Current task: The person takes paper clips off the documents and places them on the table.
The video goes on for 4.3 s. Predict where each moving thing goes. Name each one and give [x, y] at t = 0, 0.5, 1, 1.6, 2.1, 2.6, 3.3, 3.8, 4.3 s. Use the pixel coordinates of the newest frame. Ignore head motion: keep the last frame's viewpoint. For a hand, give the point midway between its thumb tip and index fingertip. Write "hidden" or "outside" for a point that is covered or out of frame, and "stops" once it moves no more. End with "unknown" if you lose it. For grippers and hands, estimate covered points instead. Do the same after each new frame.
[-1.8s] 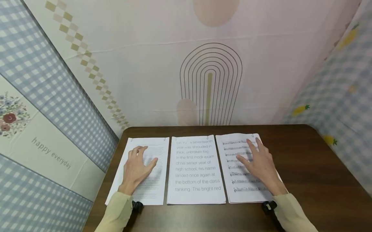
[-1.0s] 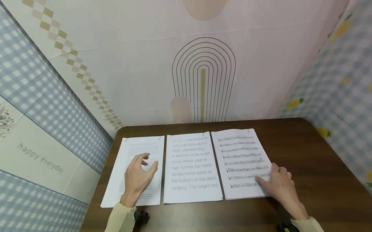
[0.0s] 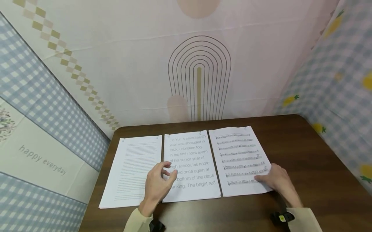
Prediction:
sheet music stack: [239, 160] [239, 159] [239, 160] [245, 155] [235, 160] [219, 174] [208, 183] [215, 188] [217, 190]
blue paper clip: [245, 128] [245, 126] [245, 128] [254, 118] [244, 118] [226, 127] [219, 138] [229, 145] [235, 150]
yellow paper clip: hidden hidden hidden hidden hidden hidden [178, 146] [187, 147] [192, 151]
left hand: [175, 167] [183, 170] [186, 170] [188, 169] [188, 166] [192, 155] [189, 162] [195, 167] [199, 170]
right hand: [263, 175] [269, 168] [270, 170] [276, 170] [267, 178] [254, 190] [240, 206] [241, 165] [236, 149]

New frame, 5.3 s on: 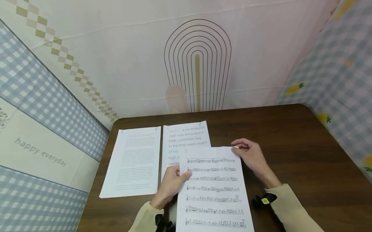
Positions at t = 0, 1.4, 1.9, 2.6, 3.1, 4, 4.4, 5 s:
blue paper clip: [234, 146] [269, 143] stops
yellow paper clip: [186, 151] [186, 150] [186, 150] [186, 150] [186, 150] [188, 150] [191, 152] [193, 153]
left hand: [194, 172] [194, 171] [194, 171] [194, 171] [194, 171] [197, 171] [199, 173] [202, 174]
right hand: [233, 146] [268, 143] [268, 142] [271, 142] [272, 142] [230, 140] [201, 147] [194, 153]

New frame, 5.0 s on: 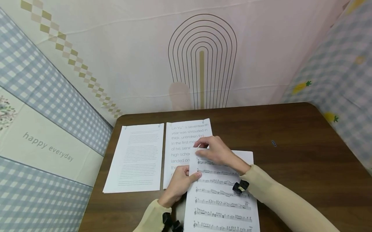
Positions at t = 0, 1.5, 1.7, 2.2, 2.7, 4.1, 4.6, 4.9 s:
sheet music stack: [222, 193] [225, 196] [223, 194] [221, 192] [220, 192] [219, 191] [221, 187] [225, 185]
yellow paper clip: [196, 151] [201, 140] [207, 139] [235, 135] [261, 135] [277, 142] stops
left hand: [205, 172] [207, 177] [205, 177] [202, 174] [202, 174] [201, 172] [202, 169] [204, 164]
right hand: [197, 150] [203, 142] [208, 140] [235, 136] [261, 133] [277, 139] [273, 139] [258, 152]

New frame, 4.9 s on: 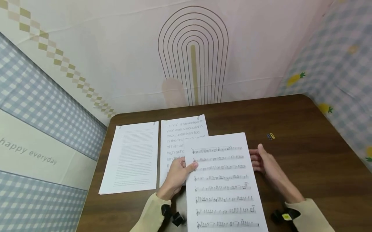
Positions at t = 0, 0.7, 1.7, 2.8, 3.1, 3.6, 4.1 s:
sheet music stack: [222, 181] [221, 173] [236, 149] [242, 143] stops
large-print text document: [180, 133] [180, 133] [180, 133] [180, 133] [180, 133] [180, 133] [192, 149]
left hand: [200, 162] [198, 152] [192, 147] [166, 158] stops
right hand: [254, 147] [246, 174] [260, 153] [265, 143] stops

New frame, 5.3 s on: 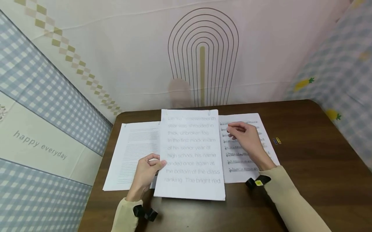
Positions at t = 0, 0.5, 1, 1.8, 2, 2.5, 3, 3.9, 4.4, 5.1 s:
large-print text document: [190, 154] [194, 165] [198, 171] [199, 177] [199, 178] [200, 177] [199, 178] [200, 178] [197, 176] [197, 175]
green paper clip: [209, 113] [216, 122] [218, 127] [219, 133] [219, 132] [219, 132] [219, 131] [239, 125] [264, 129] [284, 136]
left hand: [166, 161] [169, 170] [173, 177] [179, 175] stops
right hand: [229, 127] [219, 122] [218, 127] [219, 133] [219, 134] [219, 133] [220, 133] [240, 125] [265, 128] [285, 134]

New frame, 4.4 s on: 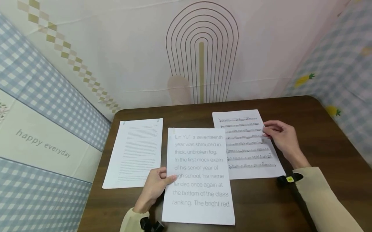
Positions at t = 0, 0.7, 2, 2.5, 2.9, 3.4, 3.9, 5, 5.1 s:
large-print text document: [198, 174] [198, 173] [198, 173] [198, 173] [201, 175] [204, 181] stops
green paper clip: [264, 127] [283, 133] [282, 136] stops
left hand: [178, 175] [178, 174] [178, 174] [179, 174] [181, 175] [184, 179] [185, 181] stops
right hand: [265, 126] [284, 131] [284, 132] [268, 124] [225, 127] [197, 132] [186, 135] stops

